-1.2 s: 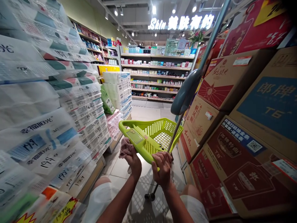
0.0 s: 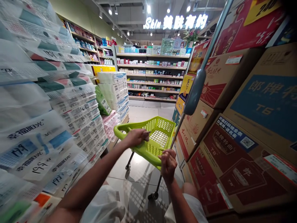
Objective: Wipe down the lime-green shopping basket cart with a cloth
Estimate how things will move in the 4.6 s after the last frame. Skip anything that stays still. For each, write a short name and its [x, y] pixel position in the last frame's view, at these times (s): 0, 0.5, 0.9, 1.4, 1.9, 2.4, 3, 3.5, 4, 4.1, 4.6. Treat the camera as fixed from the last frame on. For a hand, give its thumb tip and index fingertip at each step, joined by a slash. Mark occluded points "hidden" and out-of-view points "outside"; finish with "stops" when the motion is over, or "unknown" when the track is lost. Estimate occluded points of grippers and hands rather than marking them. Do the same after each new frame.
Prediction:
pinkish cloth: [144, 135] [129, 137] [119, 148] [131, 136] [132, 146] [131, 140] [117, 155] [114, 159] [129, 148] [133, 146] [127, 143]
left hand: [146, 134]/[145, 136] [129, 139]/[130, 139] [124, 150]/[122, 149] [137, 138]/[132, 137] [131, 148]/[132, 147] [135, 143]/[133, 143] [124, 149]/[117, 148] [120, 156]/[118, 151] unknown
right hand: [164, 156]/[158, 160] [169, 155]/[162, 160] [170, 155]/[163, 159] [170, 148]/[168, 153] [155, 146]/[160, 141] [161, 147]/[163, 142] [160, 147]/[161, 141] [169, 148]/[166, 142] [158, 155]/[156, 146] [162, 153]/[159, 147] [164, 153]/[161, 148]

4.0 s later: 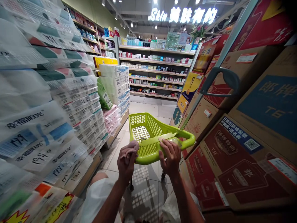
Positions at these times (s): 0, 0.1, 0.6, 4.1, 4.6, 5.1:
pinkish cloth: [131, 144] [135, 141] [129, 138] [143, 160] [145, 158] [143, 149]
right hand: [160, 152]/[159, 143] [164, 150]/[161, 144] [167, 151]/[163, 145] [182, 146]/[176, 145] [165, 152]/[167, 158] [176, 158]/[174, 161]

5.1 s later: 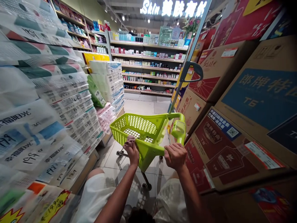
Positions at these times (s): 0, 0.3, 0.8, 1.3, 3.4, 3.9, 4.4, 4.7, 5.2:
lime-green shopping basket cart: [145, 133] [141, 135] [141, 136] [141, 136] [139, 138] [139, 136] stops
pinkish cloth: [136, 144] [135, 139] [152, 144] [142, 143] hidden hidden [153, 152] [153, 155] [150, 161]
right hand: [165, 149]/[165, 151] [171, 147]/[170, 149] [180, 149]/[171, 148] [171, 149]/[166, 149] [149, 148]/[147, 147] [157, 147]/[155, 145] [169, 148]/[163, 143] [176, 149]/[170, 143] [173, 149]/[166, 143]

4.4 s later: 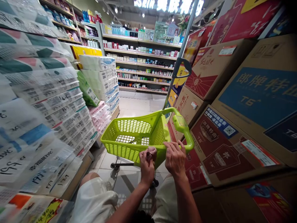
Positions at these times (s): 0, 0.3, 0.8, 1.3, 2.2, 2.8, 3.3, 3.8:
pinkish cloth: [151, 153] [150, 156] [148, 162] [133, 147] [118, 145] [116, 154] [110, 154] [104, 153]
left hand: [147, 154]/[148, 147] [150, 157]/[152, 153] [146, 160]/[151, 157] [132, 151]/[134, 147] [119, 151]/[118, 148] [116, 154]/[115, 152] unknown
right hand: [168, 149]/[162, 143] [176, 150]/[168, 144] [172, 150]/[165, 144] [161, 147]/[155, 143] [138, 144]/[135, 143] [123, 143]/[124, 145] [128, 146]/[131, 149] [139, 143]/[139, 147]

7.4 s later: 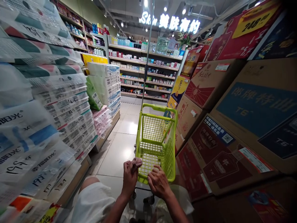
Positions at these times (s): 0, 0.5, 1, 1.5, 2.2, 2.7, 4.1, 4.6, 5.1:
lime-green shopping basket cart: [155, 144] [150, 145] [147, 143] [143, 140] [140, 139] stops
pinkish cloth: [137, 164] [142, 169] [141, 162] [142, 151] [135, 148] [133, 144] [112, 136] [118, 135] [124, 144]
left hand: [136, 161]/[137, 158] [140, 166]/[142, 162] [138, 162]/[140, 157] [139, 154]/[140, 149] [131, 148]/[134, 143] [129, 143]/[131, 140] [115, 141]/[114, 138] [124, 140]/[123, 139] [130, 146]/[128, 147]
right hand: [148, 176]/[149, 182] [156, 176]/[158, 182] [154, 177]/[150, 181] [161, 170]/[156, 177] [159, 169]/[155, 175] [162, 166]/[160, 173] [162, 165]/[161, 174] [160, 166]/[158, 174] [161, 167]/[157, 174]

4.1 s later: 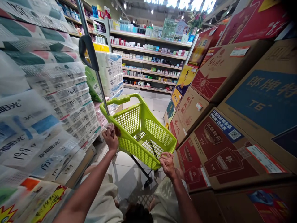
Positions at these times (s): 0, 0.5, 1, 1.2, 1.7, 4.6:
pinkish cloth: [112, 129] [118, 128] [124, 137] [136, 150] [144, 150] [140, 158]
left hand: [116, 133]/[114, 131] [124, 133]/[123, 132] [129, 139]/[128, 140] [136, 147]/[136, 149] [148, 156]/[146, 154] [137, 148]/[137, 153]
right hand: [161, 159]/[161, 167] [159, 159]/[158, 167] [160, 161]/[156, 167] [161, 160]/[156, 165] [173, 158]/[162, 151] unknown

